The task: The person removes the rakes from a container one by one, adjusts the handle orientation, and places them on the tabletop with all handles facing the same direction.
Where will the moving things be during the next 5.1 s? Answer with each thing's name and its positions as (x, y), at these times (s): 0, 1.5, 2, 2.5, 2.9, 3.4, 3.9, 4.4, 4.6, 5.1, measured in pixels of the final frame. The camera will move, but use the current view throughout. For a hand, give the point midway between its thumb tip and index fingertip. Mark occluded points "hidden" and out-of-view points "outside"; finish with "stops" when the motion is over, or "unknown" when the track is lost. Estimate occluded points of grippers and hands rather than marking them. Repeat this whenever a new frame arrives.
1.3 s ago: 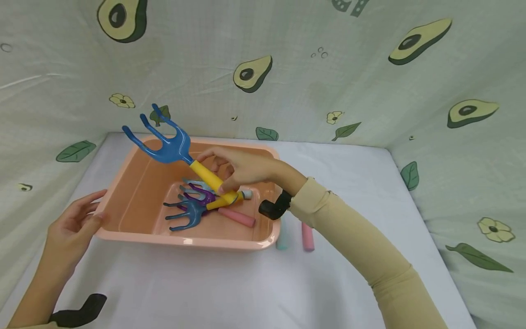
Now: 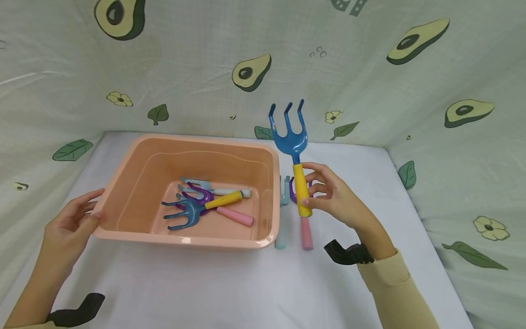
blue rake with yellow handle: (296, 160) (331, 213) stops
right hand: (302, 183) (336, 228) (336, 229) (335, 228) (335, 229) (338, 225) (336, 216) (321, 200) (311, 193) (274, 173)

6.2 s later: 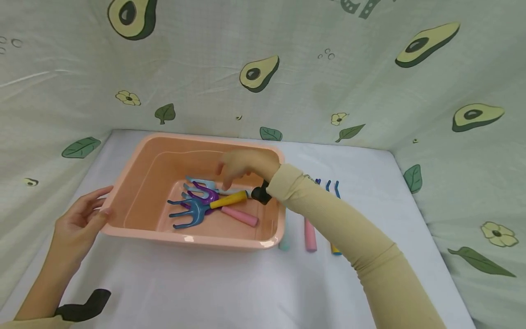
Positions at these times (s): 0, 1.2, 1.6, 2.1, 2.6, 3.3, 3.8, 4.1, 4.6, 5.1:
light blue rake with pale handle: (218, 191) (219, 190) (221, 194) (221, 194) (221, 194) (218, 194) (212, 190) (207, 186) (200, 181) (190, 175)
right hand: (217, 183) (234, 194) (239, 198) unknown

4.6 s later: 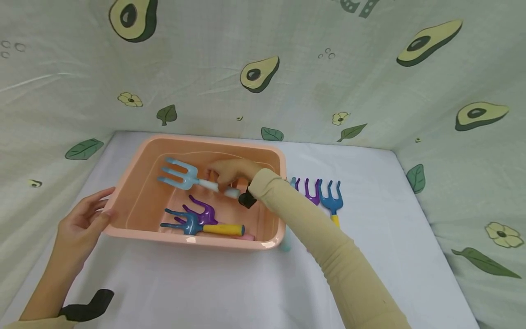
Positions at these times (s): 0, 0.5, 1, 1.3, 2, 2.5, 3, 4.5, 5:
light blue rake with pale handle: (201, 182) (191, 176) (186, 168) (189, 163) (212, 151) (255, 152) (298, 163) (360, 209) (362, 215)
right hand: (212, 188) (202, 184) (198, 177) (200, 173) (222, 165) (264, 167) (305, 179) (366, 220) (368, 227)

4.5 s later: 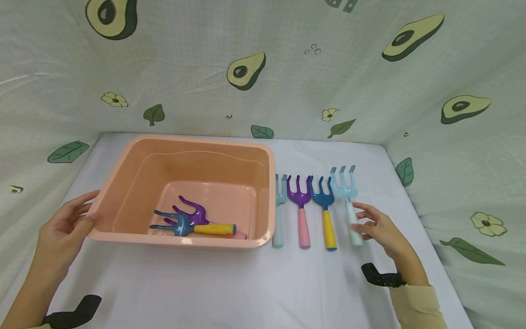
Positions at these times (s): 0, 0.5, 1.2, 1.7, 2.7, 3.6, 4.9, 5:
right hand: (356, 215) (358, 222) (358, 224) (355, 225) (358, 214) (327, 181) (226, 170) (220, 174)

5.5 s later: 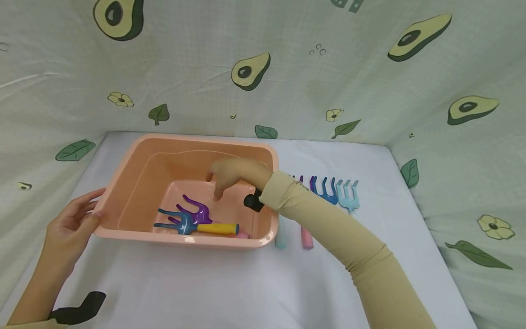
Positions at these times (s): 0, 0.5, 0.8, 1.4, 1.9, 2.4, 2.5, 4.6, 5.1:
purple rake with pink handle: (213, 223) (213, 223) (213, 223) (213, 223) (215, 226) (215, 225) (214, 225) (193, 189) (186, 182)
right hand: (209, 192) (207, 213) (210, 222) (214, 233) (218, 237) (222, 232) (224, 233) (201, 198) (195, 191)

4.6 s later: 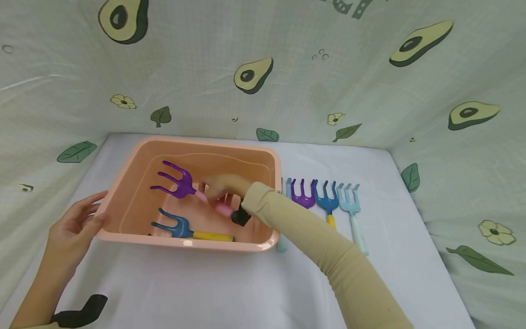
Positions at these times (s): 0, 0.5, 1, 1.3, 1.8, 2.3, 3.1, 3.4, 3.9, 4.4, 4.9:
purple rake with pink handle: (195, 192) (188, 185) (189, 171) (196, 161) (225, 150) (279, 147) (342, 183) (355, 192) (374, 204) (381, 212) (381, 217)
right hand: (203, 201) (197, 194) (197, 183) (204, 175) (232, 164) (285, 165) (347, 195) (361, 205) (380, 217) (388, 225) (389, 229)

